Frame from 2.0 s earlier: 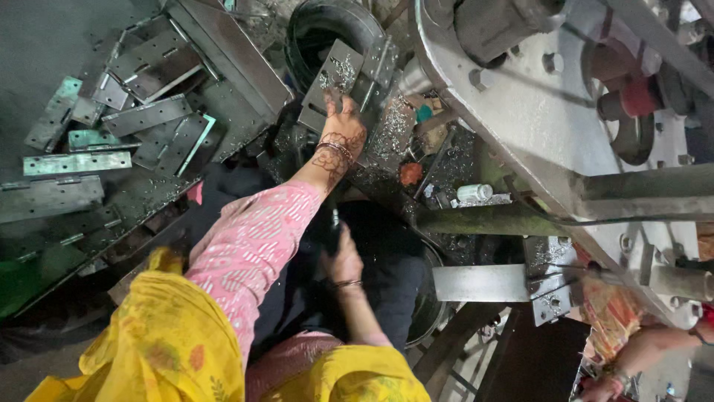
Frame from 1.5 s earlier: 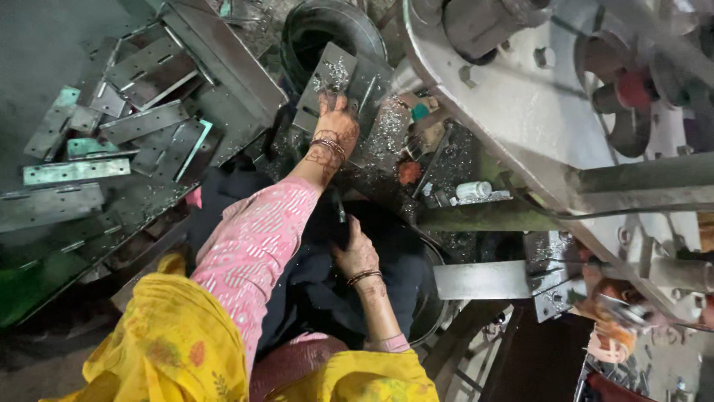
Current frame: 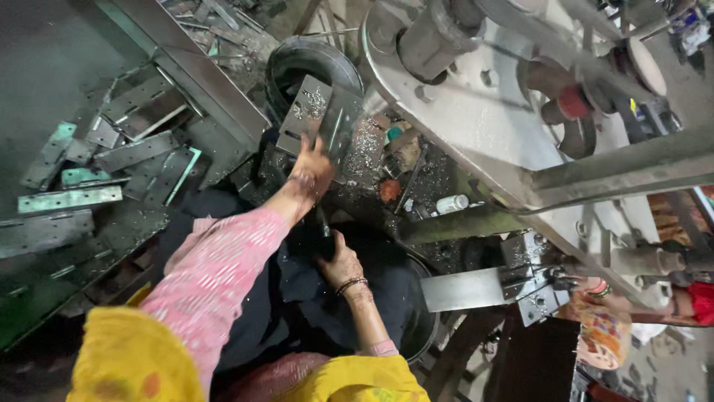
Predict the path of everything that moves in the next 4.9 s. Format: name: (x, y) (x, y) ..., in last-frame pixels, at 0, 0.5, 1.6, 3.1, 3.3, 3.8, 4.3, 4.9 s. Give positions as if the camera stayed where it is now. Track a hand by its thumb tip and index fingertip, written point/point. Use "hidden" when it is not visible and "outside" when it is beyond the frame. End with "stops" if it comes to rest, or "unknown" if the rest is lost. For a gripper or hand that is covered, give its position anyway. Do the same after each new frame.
steel butt hinge: (339, 121) (337, 128) (341, 124) (345, 115) (346, 112) (351, 112) (351, 97) hidden
left hand: (321, 179)/(323, 166) (327, 184)/(328, 173) (325, 165)/(327, 159) (332, 152)/(332, 136) (334, 149)/(334, 139) (333, 158)/(333, 148) (331, 143)/(333, 131) (210, 159)/(206, 155)
right hand: (317, 259)/(335, 229) (318, 253)/(337, 230) (335, 213)/(344, 185) (310, 259)/(333, 229) (321, 258)/(339, 230) (311, 260)/(333, 230) (305, 263)/(327, 236) (327, 251)/(344, 223)

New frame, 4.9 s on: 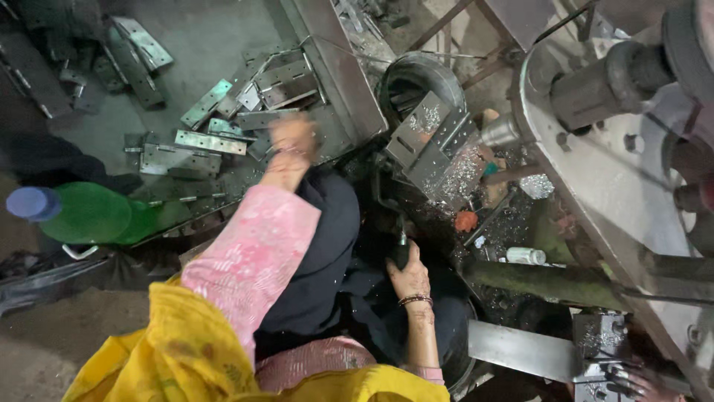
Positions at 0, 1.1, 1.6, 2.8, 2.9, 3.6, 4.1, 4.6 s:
steel butt hinge: hidden (432, 154) (426, 161) (454, 119) (451, 120) (444, 131) stops
metal lever with black grip: (400, 251) (401, 247) (403, 249) (405, 239) (403, 240) (397, 243) (391, 245) (382, 250)
left hand: (309, 141)/(307, 137) (397, 177)/(420, 169) (412, 196)/(421, 180) (427, 161)/(427, 149) (429, 159)/(425, 151) (421, 165)/(420, 158) (422, 159)/(425, 152) (423, 160)/(426, 152)
right hand: (388, 259)/(411, 237) (379, 256)/(405, 235) (380, 258)/(406, 238) (386, 255)/(409, 229) (385, 257)/(408, 231) (379, 258)/(404, 234) (372, 259)/(396, 237) (364, 262)/(389, 243)

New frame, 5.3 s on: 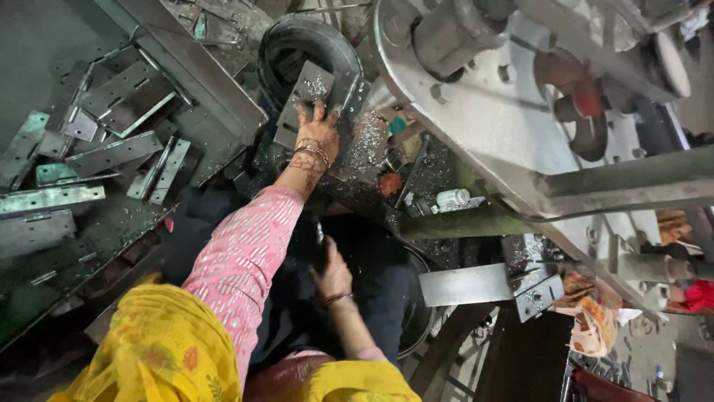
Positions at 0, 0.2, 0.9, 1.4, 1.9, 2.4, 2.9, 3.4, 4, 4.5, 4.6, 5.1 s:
steel butt hinge: (348, 96) (350, 102) (340, 143) (357, 142) (359, 176) (342, 167) (346, 142) (345, 137) (349, 131) (353, 119) (351, 117) (356, 102)
metal lever with black grip: (319, 249) (313, 253) (336, 253) (349, 247) (342, 260) (336, 260) (331, 260) (326, 260) (319, 265) (316, 263) (315, 260) (323, 259)
left hand: (331, 140)/(332, 130) (329, 139)/(331, 128) (318, 189)/(323, 177) (331, 180)/(339, 172) (312, 157)/(310, 142) (320, 195)/(332, 175) (326, 178)/(329, 172) (329, 175)/(332, 163) (331, 167)/(334, 154) (337, 156)/(345, 142) (334, 164)/(338, 150) (335, 153)/(336, 139)
right hand: (309, 268)/(327, 234) (299, 267)/(319, 242) (322, 262)/(343, 232) (337, 251)/(359, 229) (386, 207)/(397, 201) (330, 220)/(332, 197) (323, 284)/(342, 246) (314, 275)/(336, 245) (306, 280)/(329, 249) (302, 275)/(324, 246) (302, 270)/(323, 245) (310, 275)/(330, 243)

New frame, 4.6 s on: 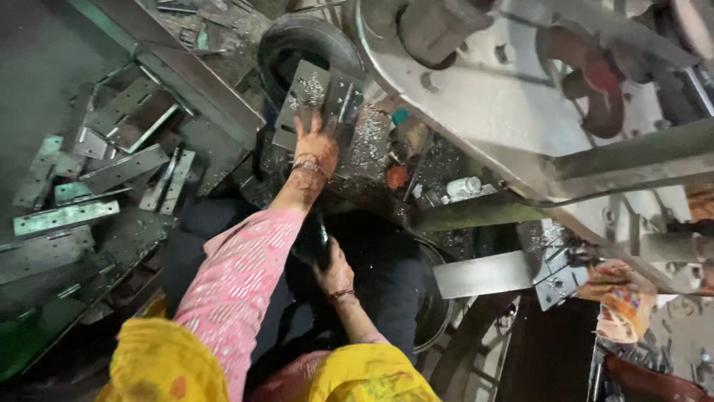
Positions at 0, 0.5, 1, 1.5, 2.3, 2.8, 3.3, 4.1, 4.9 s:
steel butt hinge: (345, 105) (349, 89) hidden hidden hidden hidden hidden hidden hidden
steel butt hinge: (121, 171) (121, 171) (121, 171) (147, 171) (209, 128) (337, 146) (339, 90) (337, 112) (343, 102)
metal lever with black grip: (322, 251) (330, 250) (341, 241) (340, 246) (334, 244) (337, 241) (323, 247) stops
left hand: (333, 154)/(336, 140) (333, 143)/(333, 130) (306, 143)/(303, 136) (148, 181)/(146, 174) (201, 141)/(189, 108) (321, 180)/(322, 165) (317, 171)/(321, 155) (325, 157)/(326, 144) (328, 146)/(331, 133)
right hand: (312, 263)/(330, 236) (320, 266)/(337, 234) (336, 255)/(350, 224) (331, 255)/(345, 226) (326, 255)/(342, 227) (329, 259)/(344, 225) (315, 259)/(334, 229) (314, 265)/(331, 238) (315, 257)/(335, 228)

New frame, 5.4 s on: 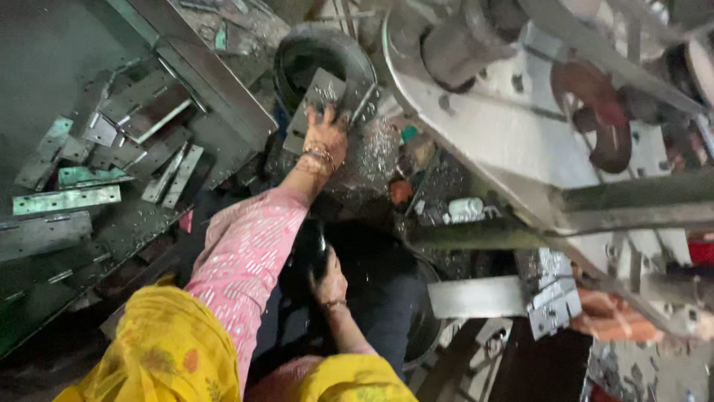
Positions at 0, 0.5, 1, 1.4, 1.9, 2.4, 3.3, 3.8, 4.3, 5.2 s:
steel butt hinge: (360, 105) (346, 129) (346, 128) (365, 177) (348, 143) (351, 128) (350, 126) (353, 123) (352, 125) (356, 108)
metal lever with black grip: (320, 258) (329, 254) (333, 255) (330, 248) (332, 249) (334, 249) (329, 251) (334, 250) (321, 263) (331, 249)
left hand: (335, 142)/(343, 123) (328, 180)/(328, 169) (331, 189)/(336, 178) (333, 159)/(342, 149) (323, 180)/(329, 161) (329, 176)/(332, 166) (331, 174)/(333, 158) (333, 171)/(335, 159) (335, 168)/(336, 156) (337, 154)/(339, 138)
right hand: (304, 269)/(326, 243) (320, 266)/(338, 238) (324, 261)/(346, 236) (369, 207)/(379, 197) (334, 203)/(341, 184) (325, 269)/(346, 228) (315, 266)/(338, 236) (323, 267)/(341, 237) (307, 277)/(331, 248) (321, 268)/(340, 239)

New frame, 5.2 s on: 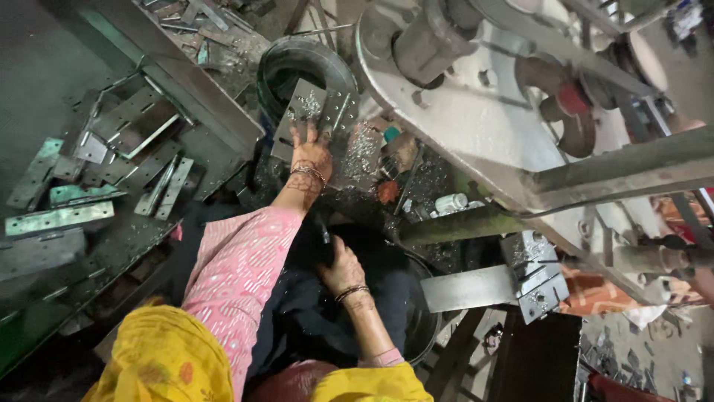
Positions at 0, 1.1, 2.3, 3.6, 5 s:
steel butt hinge: (174, 189) (174, 189) (324, 164) (337, 115) (339, 119)
left hand: (326, 159)/(327, 143) (324, 148)/(321, 131) (310, 178)/(309, 162) (325, 172)/(325, 168) (329, 149)/(330, 141)

